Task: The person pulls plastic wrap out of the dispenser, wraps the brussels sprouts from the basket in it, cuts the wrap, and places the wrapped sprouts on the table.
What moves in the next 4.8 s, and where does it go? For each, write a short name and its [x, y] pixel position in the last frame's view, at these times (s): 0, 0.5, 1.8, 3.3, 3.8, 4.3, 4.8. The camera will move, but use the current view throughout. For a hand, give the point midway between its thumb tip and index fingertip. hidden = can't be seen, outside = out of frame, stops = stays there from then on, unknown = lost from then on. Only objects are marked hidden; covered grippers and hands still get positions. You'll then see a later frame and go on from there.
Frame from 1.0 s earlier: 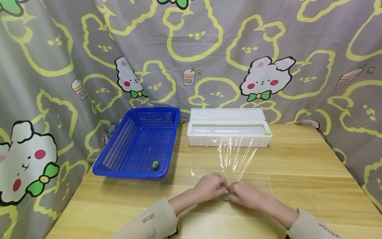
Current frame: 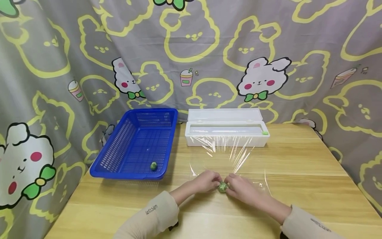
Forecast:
brussels sprout: [223, 188] [223, 183] [223, 173] [221, 162] [222, 159] [222, 156] [222, 153]
sheet of clear plastic wrap: [228, 163] [228, 162] [228, 157] [227, 152] [227, 150] [226, 149] [224, 149]
left hand: [221, 186] [224, 183] [223, 170] [223, 164] [221, 159] [221, 156] [219, 153]
right hand: [226, 189] [226, 185] [225, 174] [224, 162] [223, 160] [224, 157] [225, 153]

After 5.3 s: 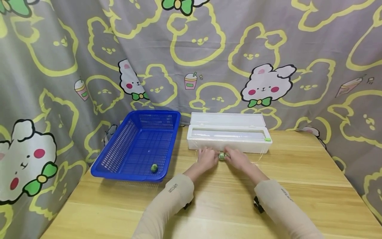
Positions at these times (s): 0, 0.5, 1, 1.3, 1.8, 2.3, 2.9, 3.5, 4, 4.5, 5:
sheet of clear plastic wrap: [226, 154] [226, 154] [231, 157] [230, 158] [231, 158] [236, 160] stops
left hand: [219, 157] [223, 159] [223, 160] [224, 160] [225, 157] [251, 153] [276, 150] [280, 149] [274, 149] [241, 146] [202, 143]
right hand: [225, 157] [227, 156] [261, 129] [264, 136] [266, 137] stops

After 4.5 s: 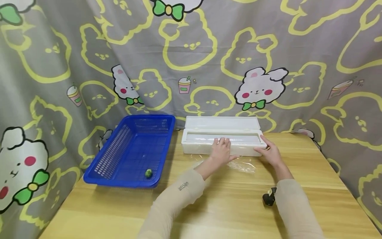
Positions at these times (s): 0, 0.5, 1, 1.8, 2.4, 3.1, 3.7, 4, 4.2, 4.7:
sheet of clear plastic wrap: [235, 164] [235, 164] [235, 164] [216, 168] [215, 171] [216, 169] [218, 168] [219, 167] [217, 168] [214, 166]
left hand: [235, 149] [196, 147] [195, 144] [195, 144] [197, 154] [193, 161] [197, 164] [197, 166] [198, 165] [217, 161]
right hand: [260, 142] [260, 142] [259, 141] [256, 148] [256, 157] [254, 167] [252, 168] [252, 169] [251, 169] [225, 161]

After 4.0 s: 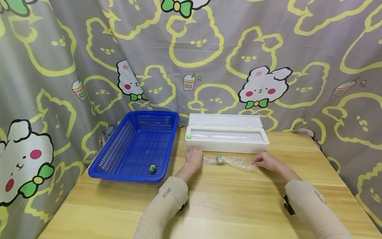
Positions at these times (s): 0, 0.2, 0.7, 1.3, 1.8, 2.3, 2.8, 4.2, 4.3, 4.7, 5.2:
brussels sprout: [220, 160] [220, 160] [223, 160] [222, 160] [223, 169] [223, 168] [223, 170] [223, 180] stops
sheet of clear plastic wrap: [227, 161] [226, 162] [224, 160] [223, 161] [226, 179] [228, 182] [226, 184] [220, 193] [221, 193] [220, 177] [221, 176]
left hand: [200, 162] [201, 161] [220, 158] [222, 160] [224, 168] [223, 163] [224, 170] [223, 182] [223, 182] [223, 181] [221, 179]
right hand: [254, 166] [254, 166] [228, 158] [225, 163] [226, 174] [226, 169] [225, 173] [223, 200] [223, 199] [226, 185] [227, 179]

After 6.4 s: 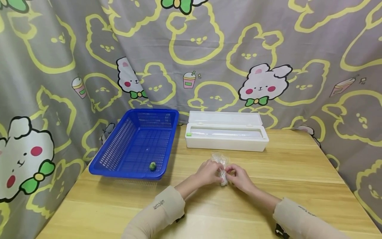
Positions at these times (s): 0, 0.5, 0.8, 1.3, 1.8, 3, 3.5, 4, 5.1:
sheet of clear plastic wrap: [222, 171] [221, 173] [221, 174] [221, 173] [222, 171] [223, 175] [223, 178] [225, 180] [226, 181]

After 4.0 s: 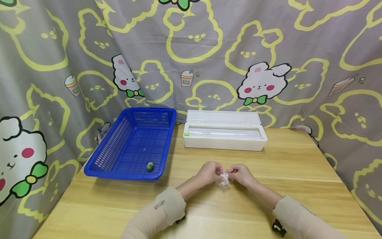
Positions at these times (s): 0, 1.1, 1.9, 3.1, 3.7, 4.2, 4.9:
brussels sprout: [224, 181] [224, 183] [222, 179] [222, 178] [220, 178] [220, 173] [219, 181]
right hand: [227, 177] [227, 178] [225, 183] [226, 182] [222, 177] [219, 178] [222, 182]

